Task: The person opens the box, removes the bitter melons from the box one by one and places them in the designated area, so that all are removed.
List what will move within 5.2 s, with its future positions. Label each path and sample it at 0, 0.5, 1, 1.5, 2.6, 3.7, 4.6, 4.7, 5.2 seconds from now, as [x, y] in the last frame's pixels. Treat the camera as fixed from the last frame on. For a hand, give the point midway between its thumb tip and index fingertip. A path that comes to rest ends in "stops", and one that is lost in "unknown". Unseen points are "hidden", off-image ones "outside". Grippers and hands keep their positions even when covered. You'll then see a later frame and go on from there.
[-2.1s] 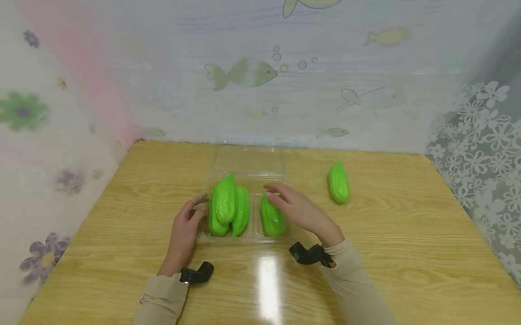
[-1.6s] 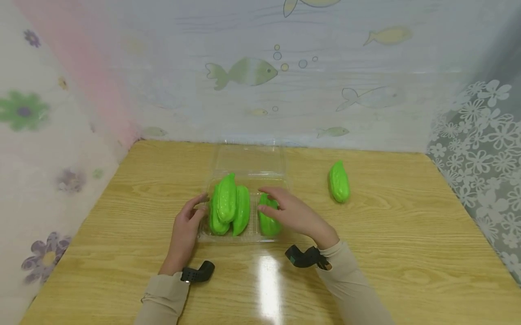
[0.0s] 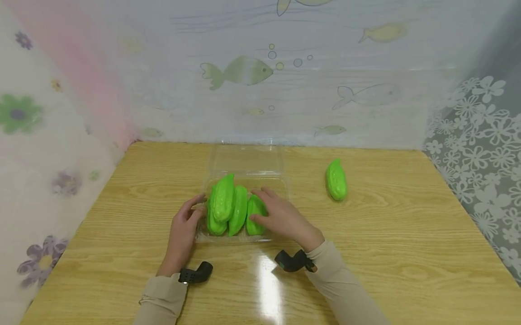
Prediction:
green bitter melon: [256, 215] [257, 217] [255, 212] [256, 212] [257, 206] [261, 195] [264, 185] [265, 184] [278, 178]
right hand: [249, 203] [248, 208] [246, 211] [244, 215] [246, 207] [254, 188] [267, 180] [268, 180] [281, 174]

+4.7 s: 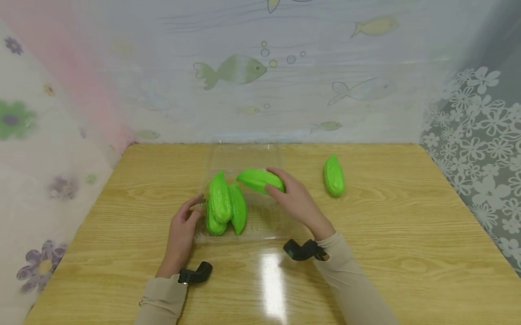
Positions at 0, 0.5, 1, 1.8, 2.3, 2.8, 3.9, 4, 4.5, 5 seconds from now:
green bitter melon: [261, 181] [274, 175] [287, 170] [303, 167] [305, 167] [311, 163] [339, 159] [341, 159] [353, 161] [357, 164]
right hand: [264, 176] [276, 170] [290, 166] [306, 160] [311, 159] [319, 156] [348, 156] [350, 155] [362, 156] [365, 163]

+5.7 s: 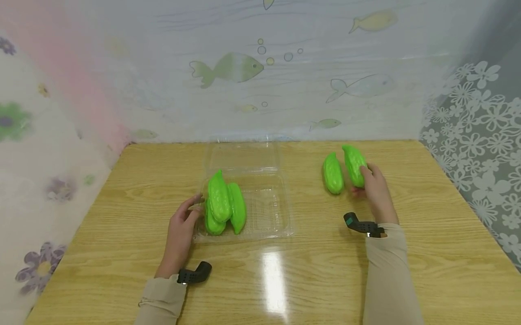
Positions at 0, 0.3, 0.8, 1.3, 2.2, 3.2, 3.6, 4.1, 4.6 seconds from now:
right hand: [361, 164] [362, 165] [361, 170] [361, 169] [368, 167] [350, 150] [332, 145] [297, 155] [271, 167]

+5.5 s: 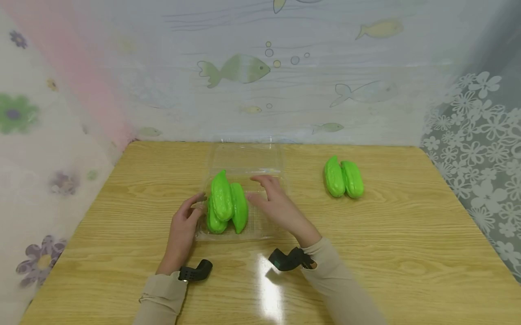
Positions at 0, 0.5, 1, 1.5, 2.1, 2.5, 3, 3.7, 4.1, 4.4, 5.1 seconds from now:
green bitter melon: [221, 197] [221, 197] [221, 197] [221, 197] [221, 197] [221, 198] [225, 192] [240, 187] [246, 182] [250, 188] [265, 182]
right hand: [247, 185] [231, 188] [225, 189] [218, 194] [215, 202] [217, 201] [227, 192] [241, 185] [246, 177] [248, 177] [267, 172]

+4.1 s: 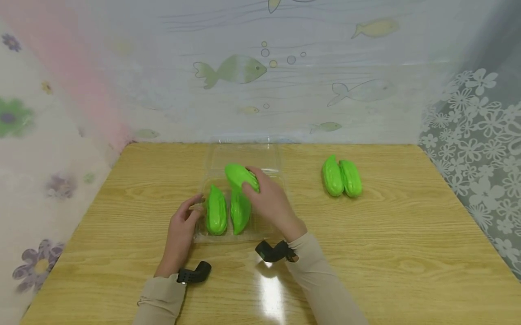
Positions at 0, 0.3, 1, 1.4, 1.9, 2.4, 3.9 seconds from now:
green bitter melon: [243, 180] [247, 185] [262, 180] [273, 171] [287, 165] [293, 166] [303, 183]
right hand: [242, 174] [244, 174] [263, 169] [276, 161] [291, 157] [295, 158] [301, 177]

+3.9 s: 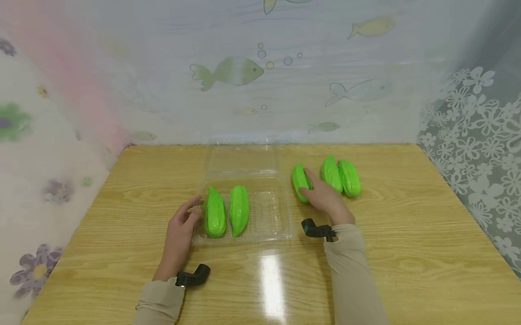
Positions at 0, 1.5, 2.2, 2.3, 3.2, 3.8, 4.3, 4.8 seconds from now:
right hand: [300, 177] [307, 178] [311, 180] [311, 179] [311, 187] [315, 180] stops

